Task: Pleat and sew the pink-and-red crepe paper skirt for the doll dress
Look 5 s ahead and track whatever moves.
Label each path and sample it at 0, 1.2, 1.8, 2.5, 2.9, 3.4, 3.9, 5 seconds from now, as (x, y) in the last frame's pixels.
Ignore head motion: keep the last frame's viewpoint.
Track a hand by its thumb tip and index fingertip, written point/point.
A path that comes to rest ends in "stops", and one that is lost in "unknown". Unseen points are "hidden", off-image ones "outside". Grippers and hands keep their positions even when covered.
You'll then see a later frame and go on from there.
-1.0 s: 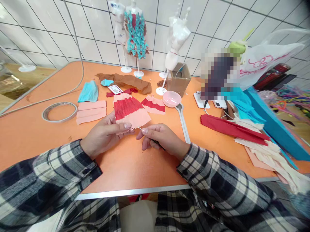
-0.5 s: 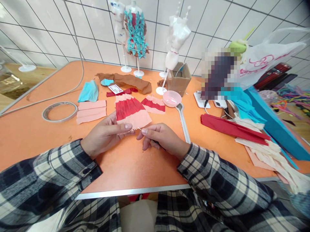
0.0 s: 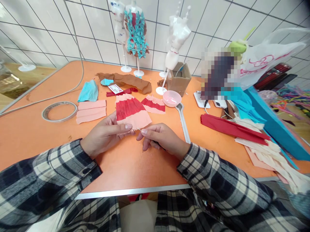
left hand: (133, 128)/(138, 118) (131, 124)/(133, 119) (131, 125)/(134, 119) (131, 125)/(132, 121) (131, 125)/(132, 118) (131, 126)/(135, 119) (131, 126)/(134, 122) (131, 126)/(135, 119)

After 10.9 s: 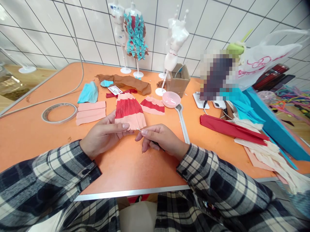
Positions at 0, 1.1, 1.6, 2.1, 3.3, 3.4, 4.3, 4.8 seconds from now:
pink-and-red crepe paper skirt: (130, 111) (130, 112) (129, 111) (130, 110) (137, 118) (132, 121) (126, 120) (131, 124)
black thread snips: (155, 142) (156, 143) (156, 143) (159, 129) (162, 122) (160, 123) (160, 123) (160, 130)
left hand: (129, 126)/(132, 114) (130, 127)/(135, 116) (129, 126)/(131, 121) (131, 126)/(135, 114) (132, 112)/(152, 122) (139, 119)/(149, 125) (145, 130)/(141, 133) (145, 141)/(142, 145)
right hand: (139, 131)/(136, 142) (141, 131)/(137, 142) (140, 132)/(137, 143) (146, 123)/(155, 126) (145, 123)/(159, 126) (143, 125)/(158, 128) (144, 123)/(153, 118) (144, 125)/(141, 120)

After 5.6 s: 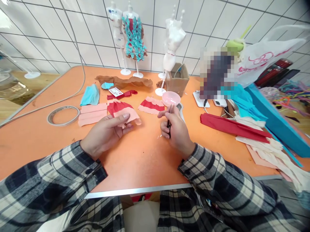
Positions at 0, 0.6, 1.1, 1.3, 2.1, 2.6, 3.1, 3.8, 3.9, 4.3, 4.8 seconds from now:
pink-and-red crepe paper skirt: (124, 111) (126, 114) (129, 112) (127, 111) (127, 111) (127, 110) (130, 112) (128, 109) (127, 108) (125, 108) (143, 125)
black thread snips: (170, 120) (155, 148) (154, 139) (154, 139) (154, 138) (151, 134) (154, 138) (154, 138) (155, 140) (163, 121) (163, 122)
left hand: (131, 116)/(132, 116) (135, 123)/(134, 121) (140, 126)/(140, 124) (139, 125)/(137, 119) (138, 125)/(137, 121) (137, 126)/(138, 125) (138, 128)/(139, 126) (134, 125)/(134, 121) (135, 125)/(133, 121) (130, 124)/(130, 120) (129, 127)/(137, 130)
right hand: (162, 111)/(165, 113) (139, 132)/(141, 138) (142, 125)/(143, 134) (142, 125)/(143, 134) (143, 125)/(144, 134) (143, 125)/(142, 136) (141, 127)/(143, 138) (142, 127)/(142, 138) (141, 130)/(141, 140) (149, 122)/(154, 126) (151, 125)/(162, 121)

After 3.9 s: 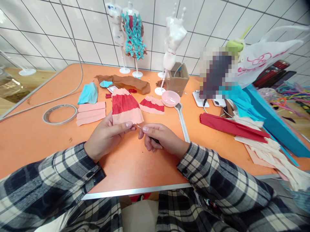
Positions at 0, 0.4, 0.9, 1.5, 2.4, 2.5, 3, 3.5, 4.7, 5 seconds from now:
pink-and-red crepe paper skirt: (127, 107) (125, 106) (142, 124) (140, 126) (139, 132) (136, 124) (139, 125) (134, 150) (126, 146) (126, 149)
black thread snips: (155, 139) (163, 120) (163, 121) (162, 123) (159, 116) (163, 113) (164, 117) (158, 127) hidden hidden
thin wooden toothpick: (139, 127) hidden hidden hidden hidden hidden hidden hidden (142, 139) (146, 142)
left hand: (134, 124)/(133, 120) (130, 123)/(130, 119) (129, 126)/(137, 130) (140, 125)/(144, 120) (135, 132)/(142, 129) (132, 128)/(139, 123) (133, 120)/(136, 109) (134, 141)/(142, 141) (138, 146)/(131, 148) (139, 146)/(129, 149)
right hand: (140, 129)/(140, 139) (149, 121)/(154, 125) (151, 125)/(162, 121) (147, 124)/(158, 122) (149, 118)/(154, 121) (152, 115)/(154, 120) (151, 126)/(163, 121) (142, 140)/(156, 129) (144, 136)/(151, 145) (146, 133)/(157, 147)

